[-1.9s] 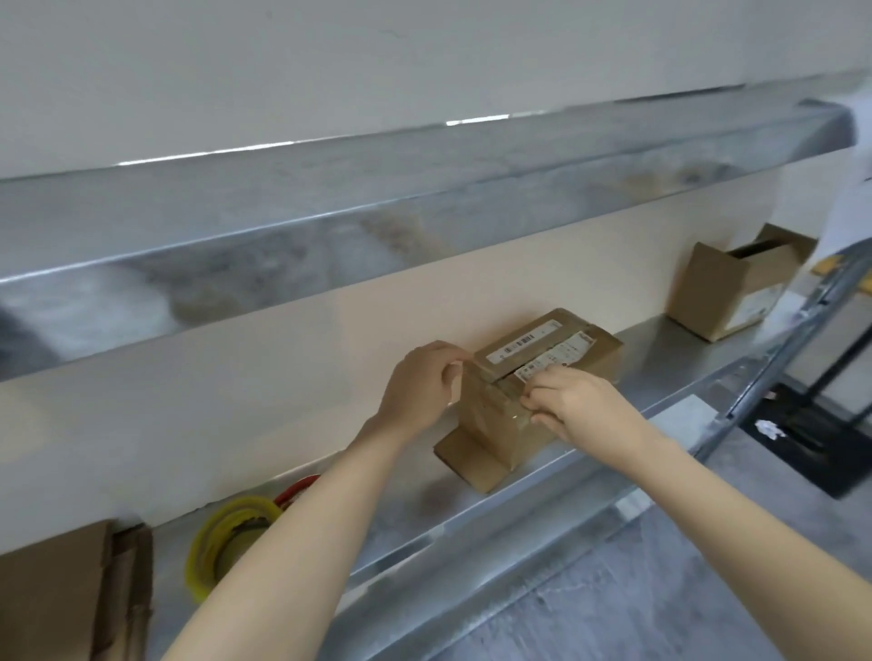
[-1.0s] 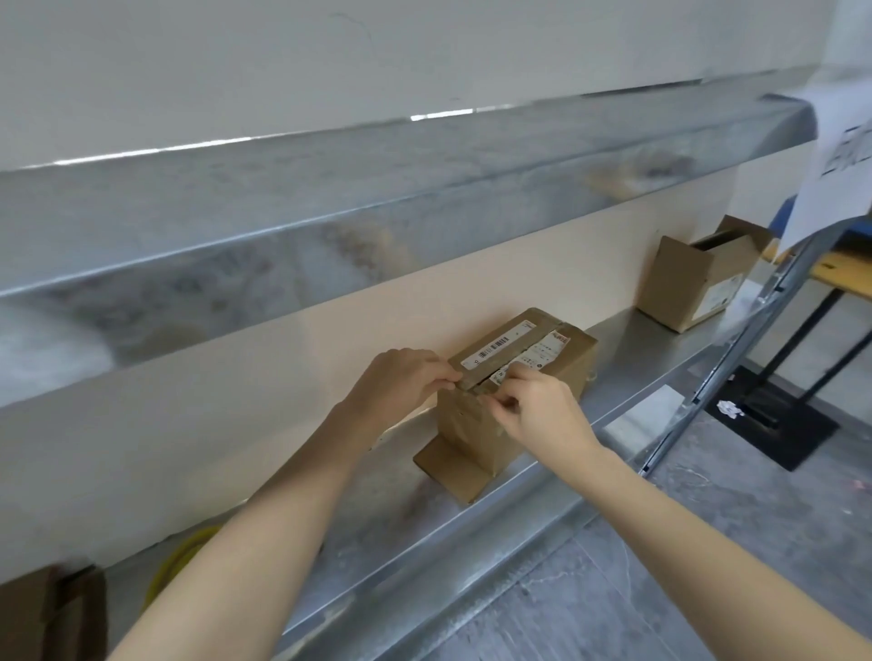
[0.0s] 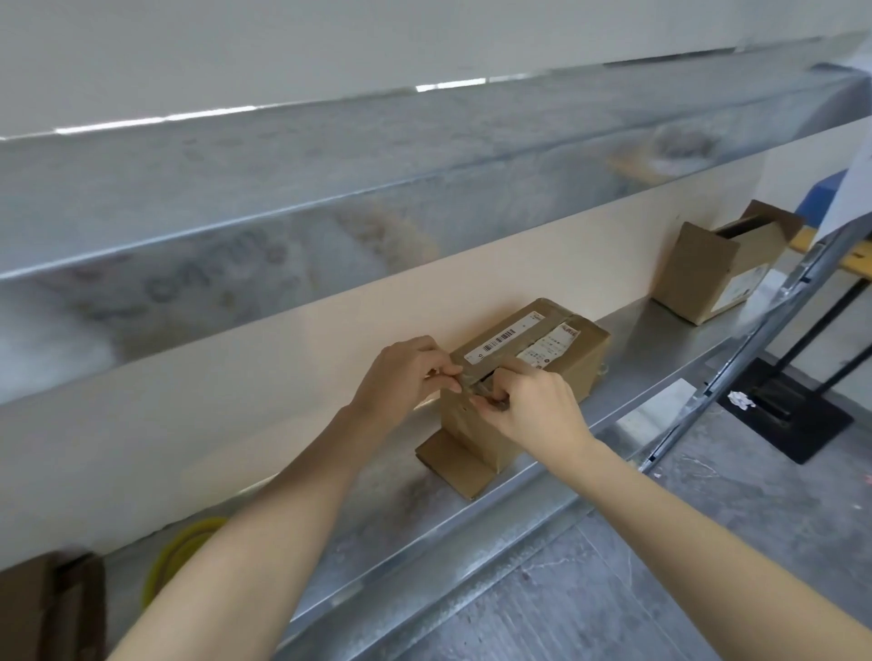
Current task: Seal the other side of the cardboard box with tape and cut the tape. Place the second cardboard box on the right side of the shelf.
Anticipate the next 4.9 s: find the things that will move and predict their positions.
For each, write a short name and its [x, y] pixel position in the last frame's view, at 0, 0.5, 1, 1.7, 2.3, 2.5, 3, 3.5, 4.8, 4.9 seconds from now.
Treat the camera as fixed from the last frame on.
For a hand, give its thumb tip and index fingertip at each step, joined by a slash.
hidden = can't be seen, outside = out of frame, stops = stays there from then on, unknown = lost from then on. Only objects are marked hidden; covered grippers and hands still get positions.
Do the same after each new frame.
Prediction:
cardboard box with barcode strip: [518, 384] [518, 382] [518, 385] [523, 391] [550, 354] [552, 368] [591, 334] [661, 296] hidden hidden
left hand: [459, 381]/[455, 375] [447, 379]/[439, 377] [433, 361]/[448, 362] [460, 321]/[465, 361] [536, 428]/[464, 347] [522, 425]/[483, 377] [590, 384]/[550, 347] [666, 362]/[611, 318] outside outside
right hand: [476, 403]/[510, 405] [486, 405]/[508, 409] [502, 420]/[499, 405] [555, 309]/[571, 308] [614, 361]/[634, 345] [610, 384]/[634, 351] [625, 348]/[662, 318] [694, 325]/[692, 307] [85, 619]/[107, 584] outside/[38, 638]

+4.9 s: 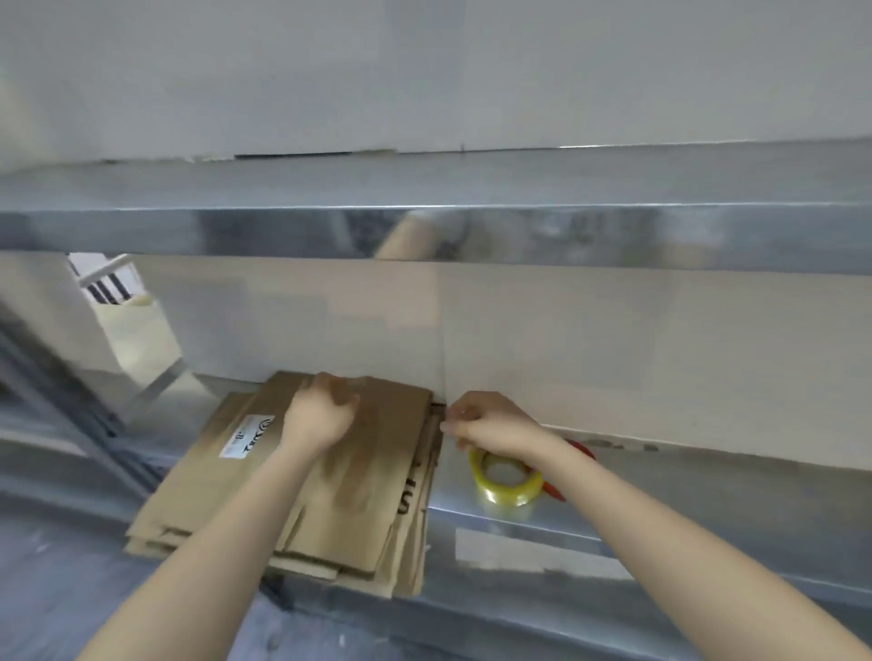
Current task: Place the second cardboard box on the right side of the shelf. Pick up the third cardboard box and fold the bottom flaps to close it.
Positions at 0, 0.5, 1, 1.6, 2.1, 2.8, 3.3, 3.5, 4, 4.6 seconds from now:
cardboard box with torn white labels: [324, 470] [315, 462] [315, 447] [601, 531] outside outside outside outside outside outside
left hand: [360, 396]/[338, 393] [291, 439]/[220, 441] [227, 400]/[217, 435] [442, 400]/[409, 425] [764, 374]/[719, 361] outside outside/[868, 320] outside/[863, 311] outside outside/[871, 386]
right hand: [440, 427]/[446, 422] [382, 446]/[407, 422] [361, 414]/[400, 383] [631, 477]/[598, 455] outside outside outside outside outside outside

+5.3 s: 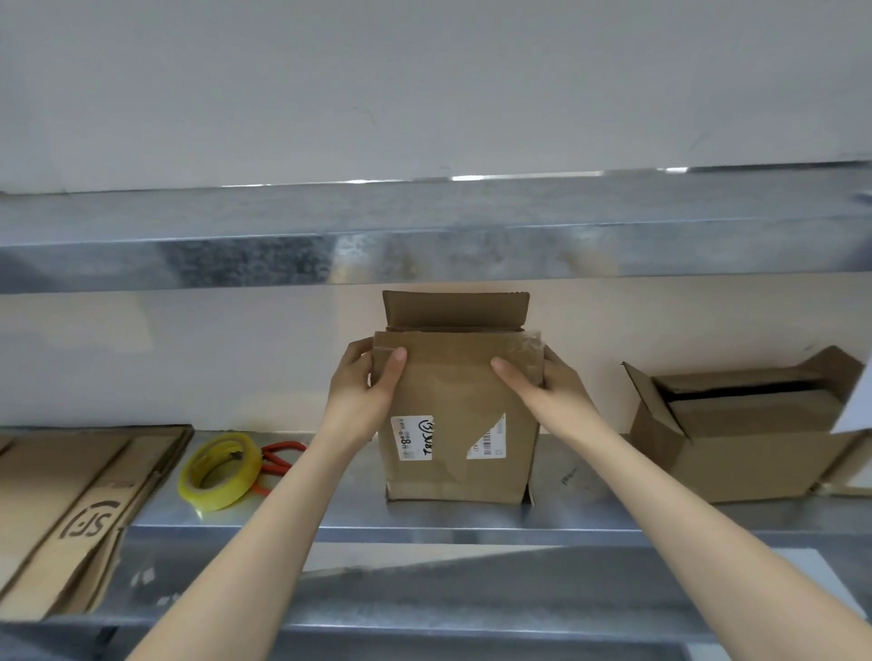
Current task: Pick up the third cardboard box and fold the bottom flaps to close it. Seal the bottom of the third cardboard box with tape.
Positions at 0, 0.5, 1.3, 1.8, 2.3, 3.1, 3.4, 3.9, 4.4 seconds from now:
cardboard box with torn white labels: [456, 406] [431, 427] [439, 428] [435, 433] [439, 433] [433, 431] [420, 433] [436, 442] [436, 442]
yellow tape roll: [219, 472] [219, 472] [219, 472] [219, 472] [209, 472] [246, 384] [387, 342] [435, 354] [423, 357]
left hand: [399, 347]/[406, 347] [374, 382]/[376, 389] [398, 394]/[377, 315] [368, 383]/[382, 365] [256, 449]/[253, 424] [244, 342]/[245, 335] [348, 337]/[352, 328] [380, 347]/[386, 360] [376, 375]/[381, 377]
right hand: [497, 355]/[497, 356] [462, 393]/[466, 406] [464, 408]/[503, 316] [434, 399]/[429, 395] [432, 396]/[418, 397] [428, 392]/[408, 384] [381, 416]/[416, 328] [442, 369]/[454, 355] [426, 369]/[434, 361]

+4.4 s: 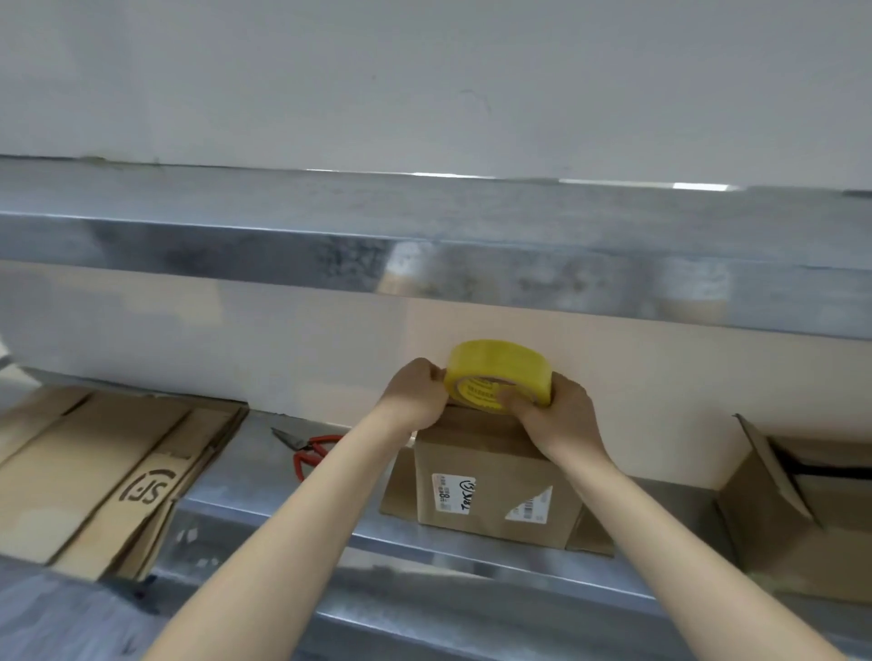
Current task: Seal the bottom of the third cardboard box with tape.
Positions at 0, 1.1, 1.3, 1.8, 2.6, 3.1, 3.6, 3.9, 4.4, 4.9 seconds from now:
cardboard box with torn white labels: [497, 477] [497, 477] [497, 477] [497, 477] [497, 477] [497, 477] [502, 466] [506, 460] [505, 458] [516, 452]
yellow tape roll: [499, 376] [506, 383] [503, 385] [493, 381] [513, 378] [511, 376] [531, 376] [592, 379] [704, 385] [668, 409]
left hand: [444, 388]/[449, 392] [391, 374]/[396, 387] [388, 376]/[393, 387] [383, 377]/[387, 389] [414, 399]/[411, 413] [400, 379]/[402, 369] [457, 390]/[471, 378] [462, 388]/[470, 377] [476, 392]/[472, 377] [530, 384]/[530, 386]
right hand: [501, 391]/[510, 383] [516, 380]/[527, 377] [518, 381]/[526, 376] [515, 392]/[520, 392] [543, 369]/[548, 382] [532, 370]/[541, 379] [557, 378]/[560, 379] [613, 360]/[607, 337] [721, 373]/[700, 341] [647, 391]/[667, 386]

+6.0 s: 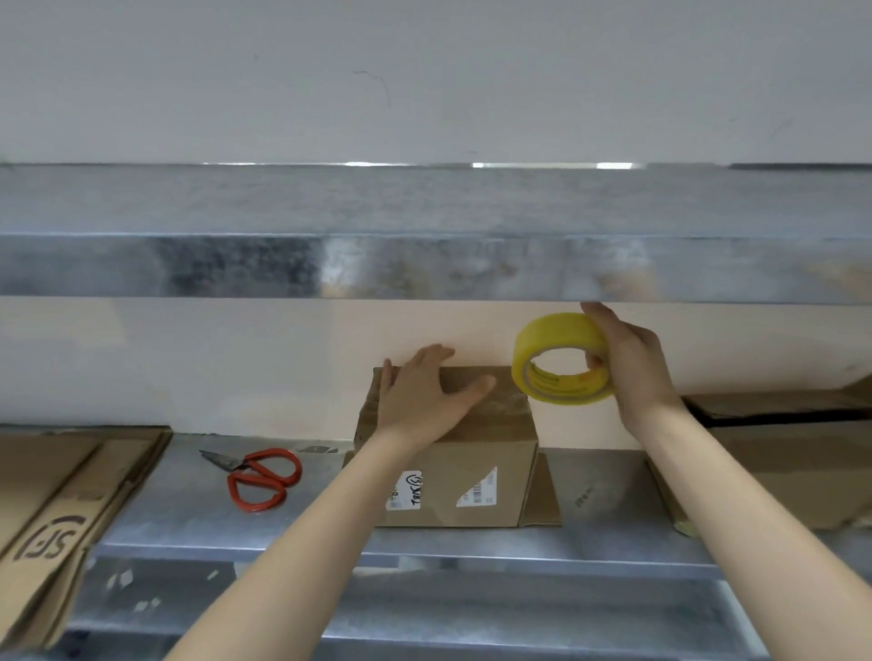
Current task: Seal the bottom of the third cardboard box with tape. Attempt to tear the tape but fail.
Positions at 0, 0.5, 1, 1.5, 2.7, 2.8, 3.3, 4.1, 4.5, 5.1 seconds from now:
yellow tape roll: [564, 358] [515, 358] [485, 368] [467, 425] outside outside hidden hidden hidden hidden
left hand: [490, 377]/[455, 347] [468, 344]/[479, 330] [469, 374]/[477, 356] [473, 390]/[475, 390] outside outside unknown
right hand: [582, 299]/[587, 341] [540, 311]/[541, 329] [492, 318]/[491, 317] [469, 404]/[479, 422] outside outside outside unknown

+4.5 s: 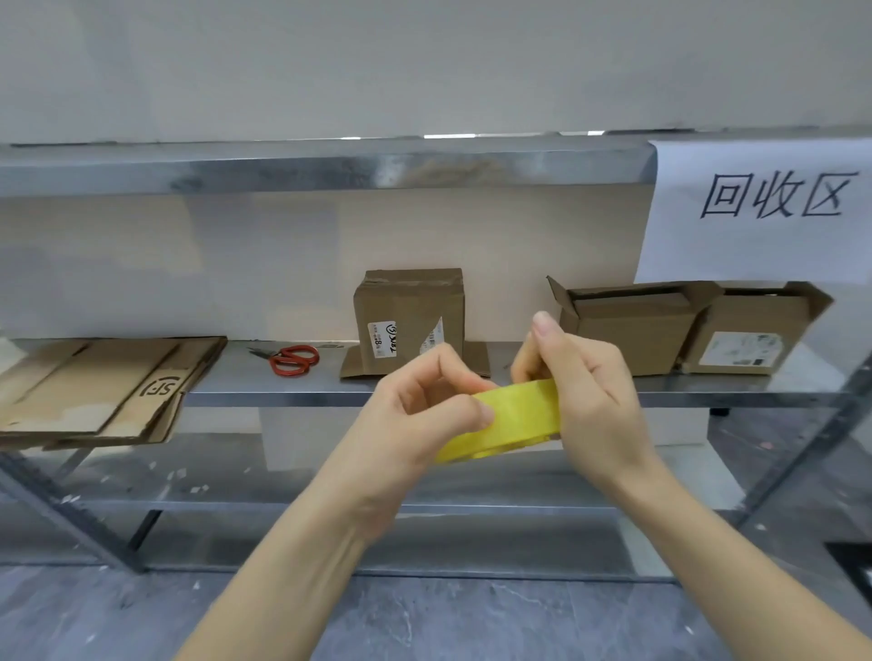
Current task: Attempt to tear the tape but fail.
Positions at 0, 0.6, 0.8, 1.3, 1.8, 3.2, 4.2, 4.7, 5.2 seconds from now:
yellow tape roll: [501, 420] [514, 408] [559, 428] [661, 449] [752, 464] [786, 478] [805, 462] [810, 468] [835, 502]
left hand: [493, 424]/[484, 411] [488, 372]/[505, 404] [535, 399]/[518, 402] [604, 384]/[617, 398] [697, 428]/[709, 427] [741, 413]/[719, 420] [753, 405]/[734, 415] [758, 388]/[762, 400] [788, 432]/[790, 437]
right hand: [537, 318]/[527, 398] [542, 295]/[528, 354] [555, 327]/[591, 385] [652, 352]/[705, 397] [722, 360]/[799, 402] [730, 370]/[798, 391] [765, 359]/[858, 413] [758, 365]/[839, 403] [771, 386]/[851, 427]

